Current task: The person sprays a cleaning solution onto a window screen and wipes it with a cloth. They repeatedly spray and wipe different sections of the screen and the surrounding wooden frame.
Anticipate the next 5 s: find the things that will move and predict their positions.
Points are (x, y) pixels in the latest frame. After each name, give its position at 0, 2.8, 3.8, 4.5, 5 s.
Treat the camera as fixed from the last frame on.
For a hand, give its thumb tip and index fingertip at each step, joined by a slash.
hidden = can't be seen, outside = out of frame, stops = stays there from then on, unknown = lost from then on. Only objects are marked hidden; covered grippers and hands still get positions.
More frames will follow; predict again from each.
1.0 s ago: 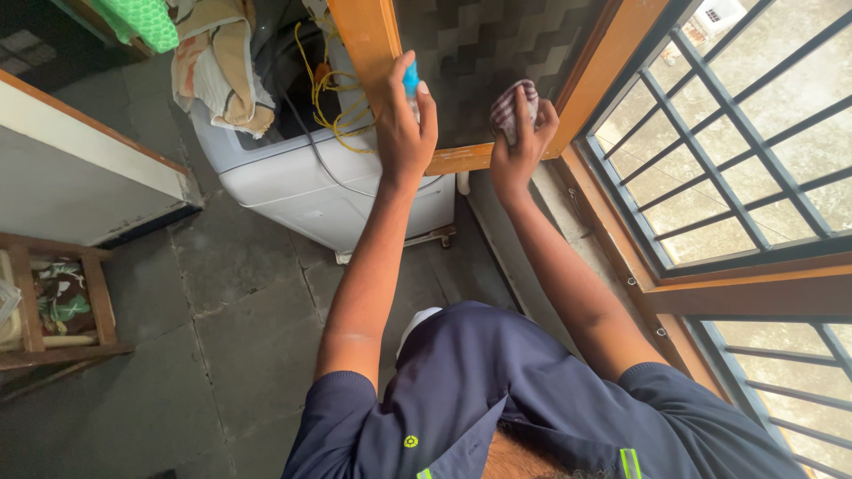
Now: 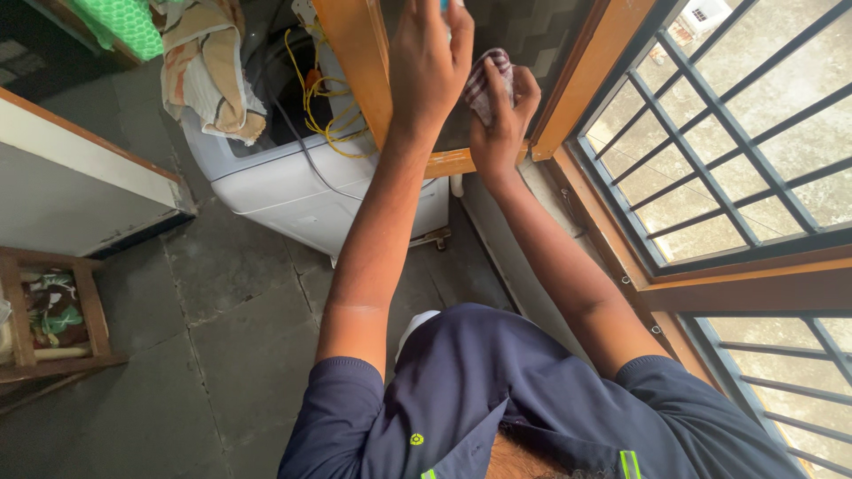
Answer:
small spray bottle with blue cap: (445, 13) (367, 66) (428, 50) (446, 74) (451, 106)
maroon and white checked cloth: (487, 82) hidden (559, 29) (508, 117) (492, 120)
wooden-framed window panel: (477, 64) (466, 55) (471, 46) (473, 55) (473, 55)
left hand: (457, 3)/outside (380, 59)/(365, 27) (439, 47)/(429, 11) (458, 84)/(465, 62) (474, 114)/(464, 118)
right hand: (485, 110)/(493, 64) outside (548, 52)/(567, 11) (511, 140)/(523, 98) (501, 133)/(509, 97)

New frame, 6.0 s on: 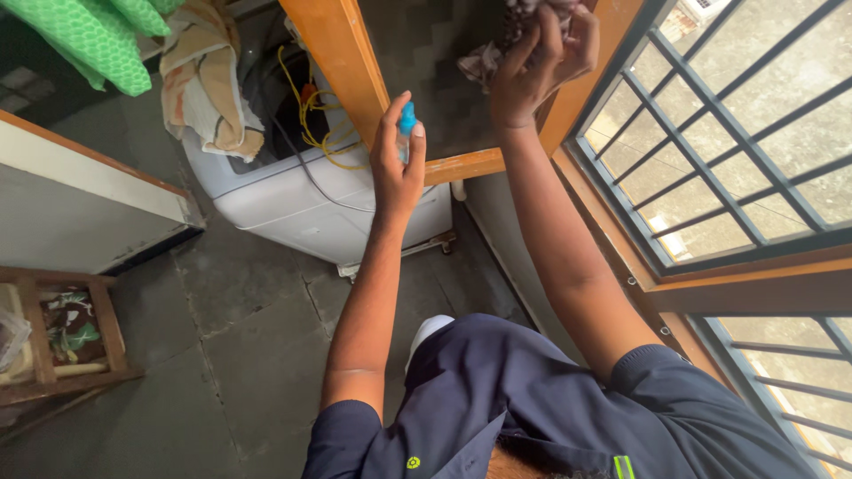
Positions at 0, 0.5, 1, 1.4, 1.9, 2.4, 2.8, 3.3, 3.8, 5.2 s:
small spray bottle with blue cap: (406, 130) (401, 104) (393, 105) (370, 109) (357, 103) (367, 139) (360, 158) (350, 156) (379, 155) (387, 175)
maroon and white checked cloth: (519, 33) (440, 93) (429, 82) (506, 50) (469, 100) (459, 130) (442, 147) (486, 170) (467, 151) (471, 101)
wooden-framed window panel: (455, 69) (451, 71) (453, 72) (457, 77) (454, 75) (437, 110) (409, 131) (406, 138) (435, 148) (460, 110)
left hand: (418, 126)/(407, 97) (415, 97)/(405, 68) (406, 98)/(394, 69) (392, 96)/(345, 62) (371, 88)/(327, 55) (382, 132)/(336, 85) (379, 153)/(325, 110) (367, 145)/(308, 107) (394, 149)/(364, 109) (401, 173)/(383, 150)
right hand: (538, 28)/(556, 9) (453, 124)/(439, 103) (448, 116)/(427, 95) (503, 66)/(515, 29) (477, 111)/(479, 72) (454, 136)/(484, 103) (442, 156)/(458, 133) (490, 165)/(497, 147) (472, 154)/(492, 123) (483, 96)/(475, 82)

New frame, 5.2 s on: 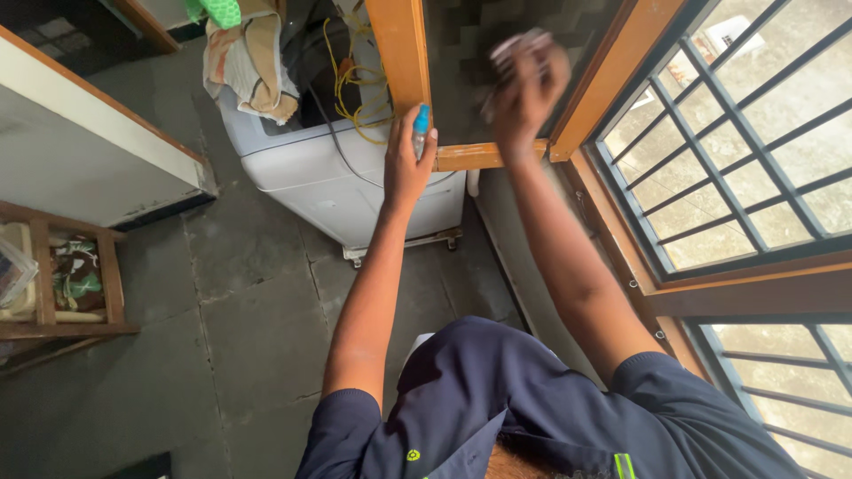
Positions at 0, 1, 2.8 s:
small spray bottle with blue cap: (421, 132) (402, 46) (392, 14)
maroon and white checked cloth: (513, 67) (435, 18) outside
wooden-framed window panel: (503, 69) (506, 43) (510, 29)
left hand: (434, 132)/(421, 106) (417, 43)/(402, 21) (405, 7)/outside
right hand: (524, 65)/(521, 46) (462, 54)/(434, 30) outside

